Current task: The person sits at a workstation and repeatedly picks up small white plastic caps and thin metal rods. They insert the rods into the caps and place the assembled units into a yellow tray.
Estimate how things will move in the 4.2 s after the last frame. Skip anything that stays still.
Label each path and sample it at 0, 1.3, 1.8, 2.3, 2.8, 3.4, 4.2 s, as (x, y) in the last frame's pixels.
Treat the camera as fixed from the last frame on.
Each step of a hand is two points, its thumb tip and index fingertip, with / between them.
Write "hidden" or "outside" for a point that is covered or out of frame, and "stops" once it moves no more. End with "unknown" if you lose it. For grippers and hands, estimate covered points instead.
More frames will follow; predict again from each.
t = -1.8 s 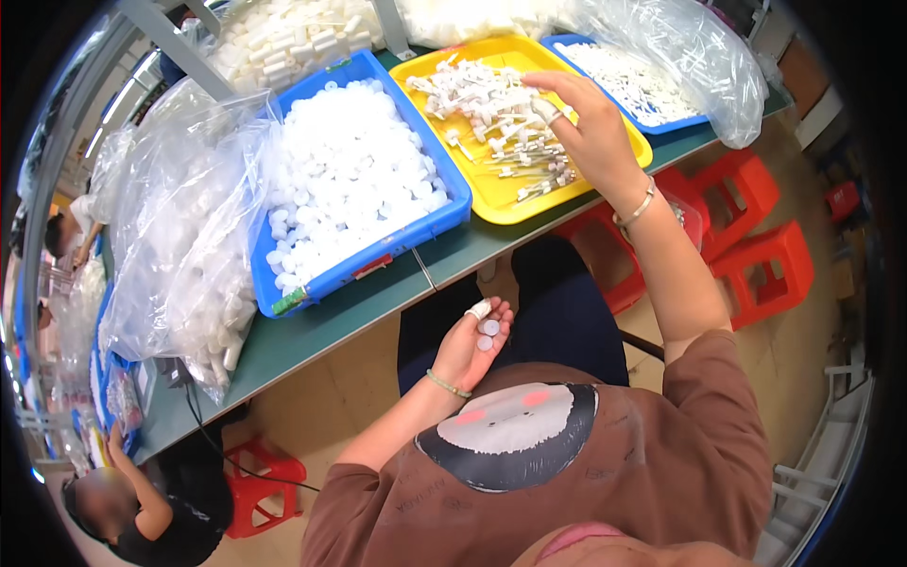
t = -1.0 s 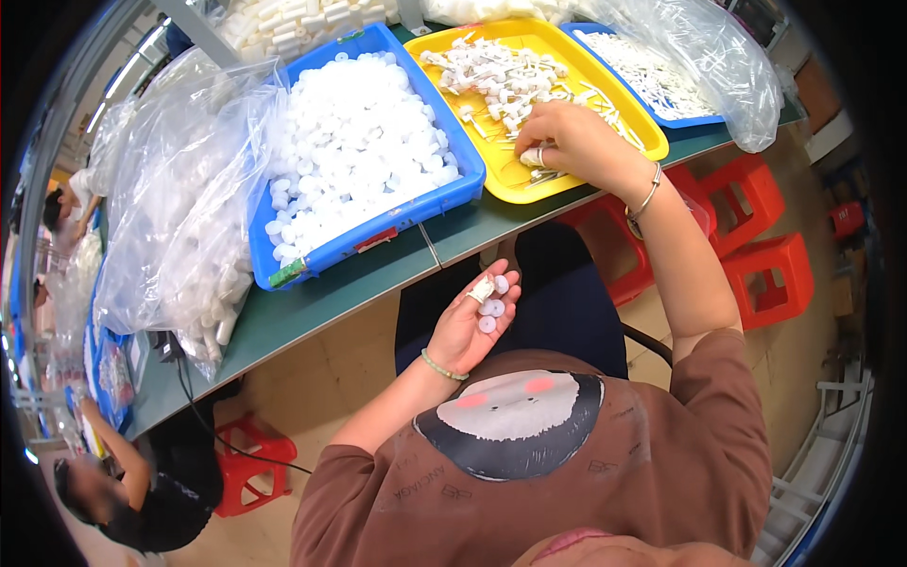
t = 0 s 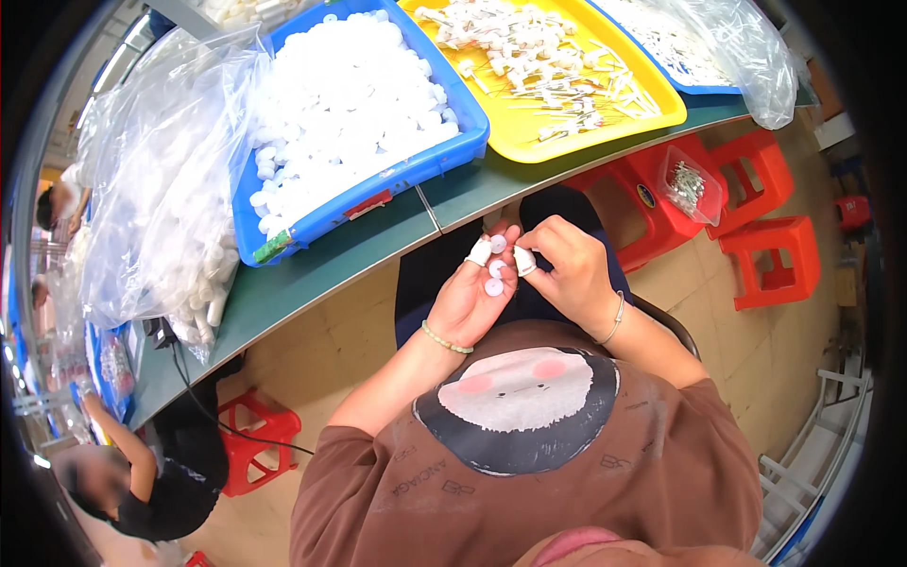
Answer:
small white plastic cap: (497, 244) (497, 240) (502, 246) (500, 256) (503, 258) (497, 250) (479, 243)
thin metal rod with white tip: (516, 245) (515, 247) (512, 250) (521, 259) (529, 268) (525, 261) (507, 247)
thin white plastic sleeve: hidden hidden hidden hidden hidden (622, 93) (533, 249)
left hand: (478, 239)/(498, 225) (495, 249)/(495, 218) (495, 250)/(506, 230) (496, 260)/(502, 242) (491, 256)/(505, 245) (483, 251)/(498, 237) (468, 247)/(475, 230)
right hand: (524, 257)/(533, 248) (510, 263)/(517, 244) (522, 259)/(522, 249) (511, 266)/(514, 259) (644, 96)/(634, 86) (636, 98)/(629, 91) (546, 258)/(536, 242)

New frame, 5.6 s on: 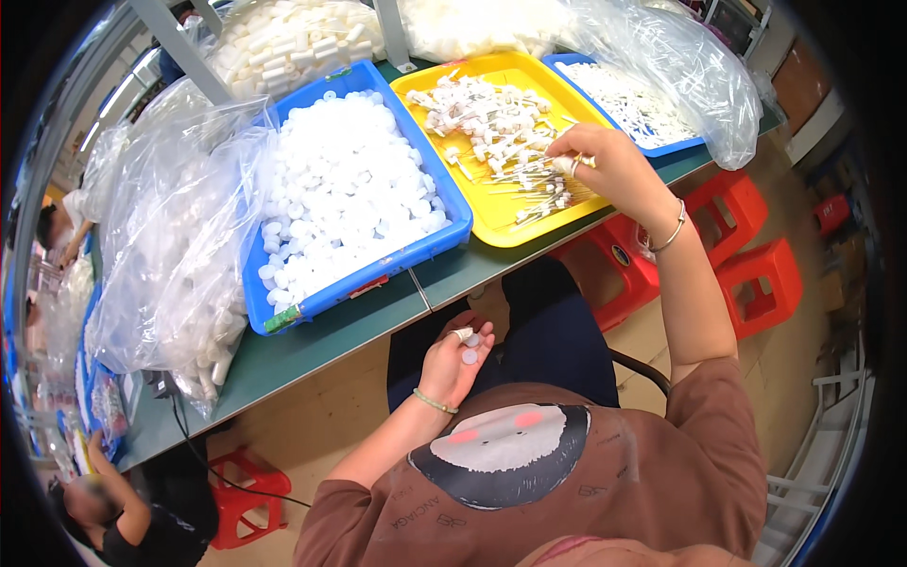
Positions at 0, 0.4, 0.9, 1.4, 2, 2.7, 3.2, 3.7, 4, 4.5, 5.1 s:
small white plastic cap: (473, 340) (479, 334) (493, 327) (488, 318) (487, 318) (485, 316) (483, 316) (481, 315) (484, 316) (488, 317) (490, 326)
thin metal rod with white tip: hidden hidden (563, 133) (572, 166) (510, 319) (501, 318) (501, 317) (497, 323) (499, 319) (509, 320) (501, 325)
left hand: (466, 327)/(474, 314) (474, 327)/(488, 316) (486, 329)/(502, 306) (475, 321)/(487, 297) (471, 323)/(484, 303) (471, 326)/(477, 312) (472, 327)/(472, 311) (472, 327)/(472, 311) (476, 329)/(474, 312) (485, 333)/(484, 308) (486, 337)/(489, 320)
right hand: (570, 161)/(554, 150) (548, 169)/(537, 162) (574, 156)/(561, 146) (590, 169)/(575, 158) (521, 327)/(518, 316) (510, 328)/(517, 318) (514, 330)/(519, 317) (509, 334)/(513, 324) (510, 335)/(515, 321) (512, 329)/(510, 314) (511, 336)/(507, 337)

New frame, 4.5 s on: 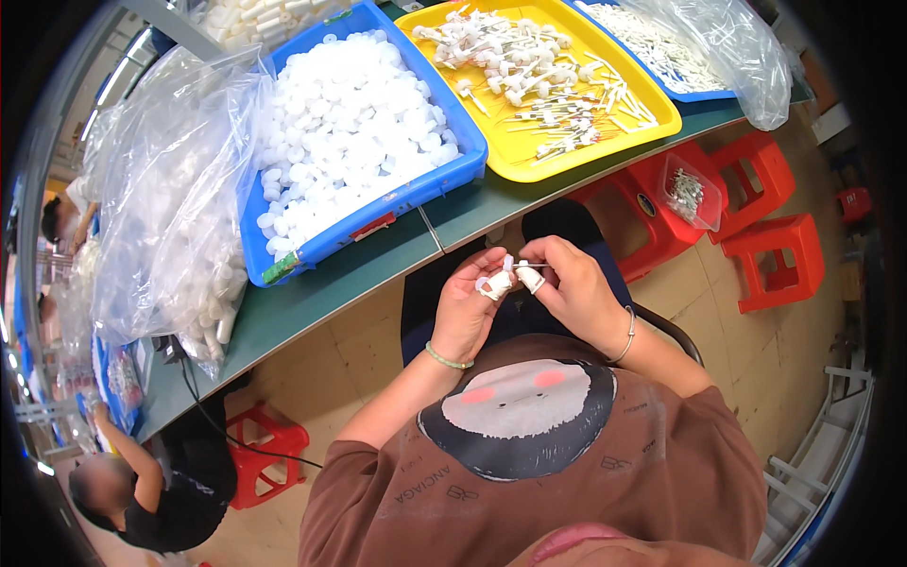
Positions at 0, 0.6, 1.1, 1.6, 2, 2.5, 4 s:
small white plastic cap: (482, 285) hidden hidden hidden hidden hidden (500, 315)
thin white plastic sleeve: hidden hidden hidden hidden (565, 238) (550, 261) hidden
left hand: (505, 279)/(503, 252) (506, 283)/(509, 265) (511, 277)/(515, 265) (500, 276)/(502, 256) (492, 272)/(494, 253) (499, 276)/(498, 254) (507, 283)/(522, 272)
right hand: (533, 276)/(532, 259) (532, 283)/(528, 284) (535, 288)/(532, 271) (638, 115)/(636, 110) (583, 245)/(573, 230) (567, 273)/(554, 257) (562, 108)/(543, 98)

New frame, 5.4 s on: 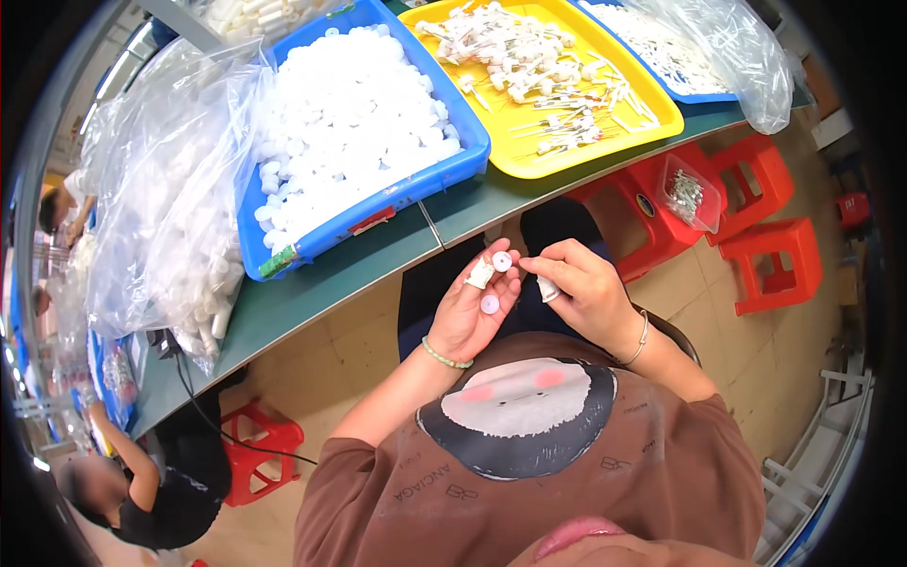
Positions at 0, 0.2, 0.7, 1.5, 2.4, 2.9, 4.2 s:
thin white plastic sleeve: hidden hidden hidden hidden hidden (631, 102) (521, 264)
left hand: (481, 264)/(502, 242) (479, 262)/(501, 243) (501, 272)/(510, 252) (492, 266)/(505, 257) (493, 269)/(508, 256) (486, 266)/(502, 253) (500, 267)/(502, 251)
right hand: (547, 282)/(531, 260) (546, 284)/(532, 262) (525, 284)/(528, 262) (523, 278)/(529, 272) (638, 105)/(639, 101) (643, 108)/(639, 94) (538, 274)/(534, 244)

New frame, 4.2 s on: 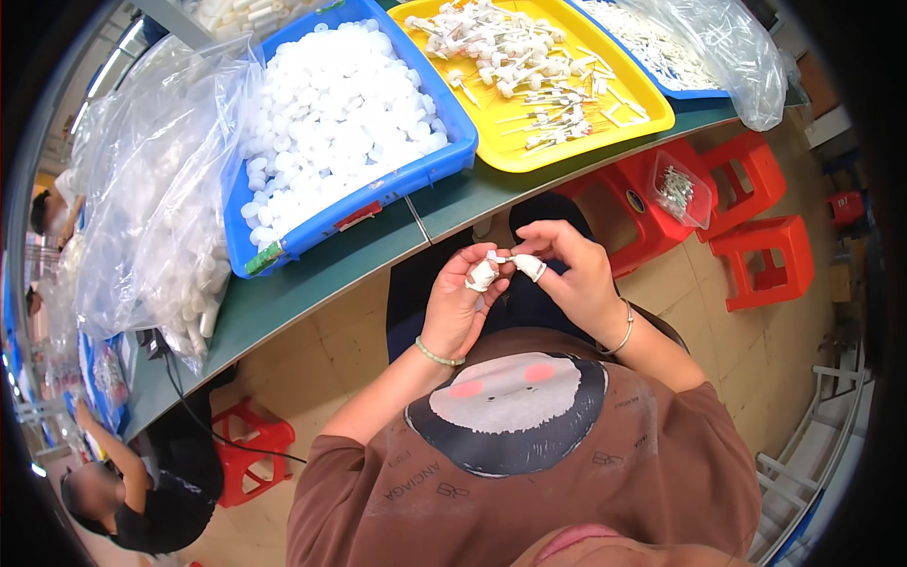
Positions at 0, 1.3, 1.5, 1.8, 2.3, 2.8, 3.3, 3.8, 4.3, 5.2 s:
small white plastic cap: (479, 303) (487, 287) (493, 286) (501, 283) (501, 275) (499, 258) stops
left hand: (488, 262)/(490, 247) (480, 267)/(494, 261) (490, 276)/(503, 260) (497, 281)/(510, 257) (498, 279)/(510, 253) (482, 259)/(497, 237) (484, 262)/(493, 240) (491, 267)/(496, 244) (490, 262)/(497, 243) (491, 267)/(498, 253)
right hand: (527, 269)/(522, 239) (595, 115)/(579, 110) (598, 99)/(593, 99) (601, 102)/(588, 93) (576, 111)/(564, 106) (526, 265)/(521, 250) (516, 269)/(518, 256) (510, 271)/(516, 250) (519, 270)/(524, 257) (509, 274)/(518, 265)

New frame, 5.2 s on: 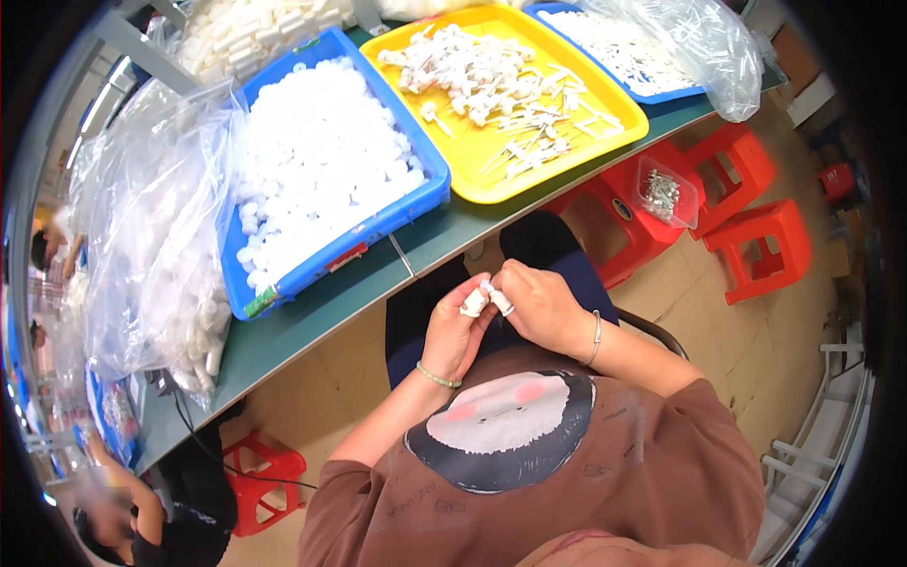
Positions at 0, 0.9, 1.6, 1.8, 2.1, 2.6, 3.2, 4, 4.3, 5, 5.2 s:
small white plastic cap: (485, 288) (473, 285) (460, 282) (464, 283) (478, 286) (481, 285) (480, 13) hidden hidden hidden hidden
thin metal rod with white tip: hidden (500, 288) (488, 281) (489, 283) (491, 285) (492, 289) (496, 17) hidden hidden hidden hidden
thin white plastic sleeve: hidden hidden (512, 279) (506, 282) (494, 286) (495, 290) (501, 18) hidden hidden hidden hidden
handful of white plastic caps: hidden hidden hidden hidden hidden hidden hidden (297, 136) (272, 120) (348, 255) (487, 317)
thin metal rod with white tip: hidden hidden hidden hidden hidden hidden hidden hidden (540, 129) (574, 105) (524, 231)
left hand: (481, 292)/(487, 277) (459, 289)/(472, 276) (448, 289)/(456, 275) (455, 290)/(460, 274) (473, 296)/(475, 277) (473, 294)/(477, 269) (340, 166)/(329, 99) (309, 148)/(303, 117) (255, 105)/(280, 98) (301, 219)/(360, 203) (479, 288)/(499, 276)
right hand: (498, 298)/(505, 289) (600, 103)/(598, 97) (527, 286)/(518, 273) (527, 288)/(517, 274) (518, 296)/(505, 278) (509, 298)/(503, 276) (507, 16)/(499, 8) (567, 114)/(556, 107) (565, 120)/(552, 113) (584, 108)/(579, 95) (544, 251)/(534, 231)

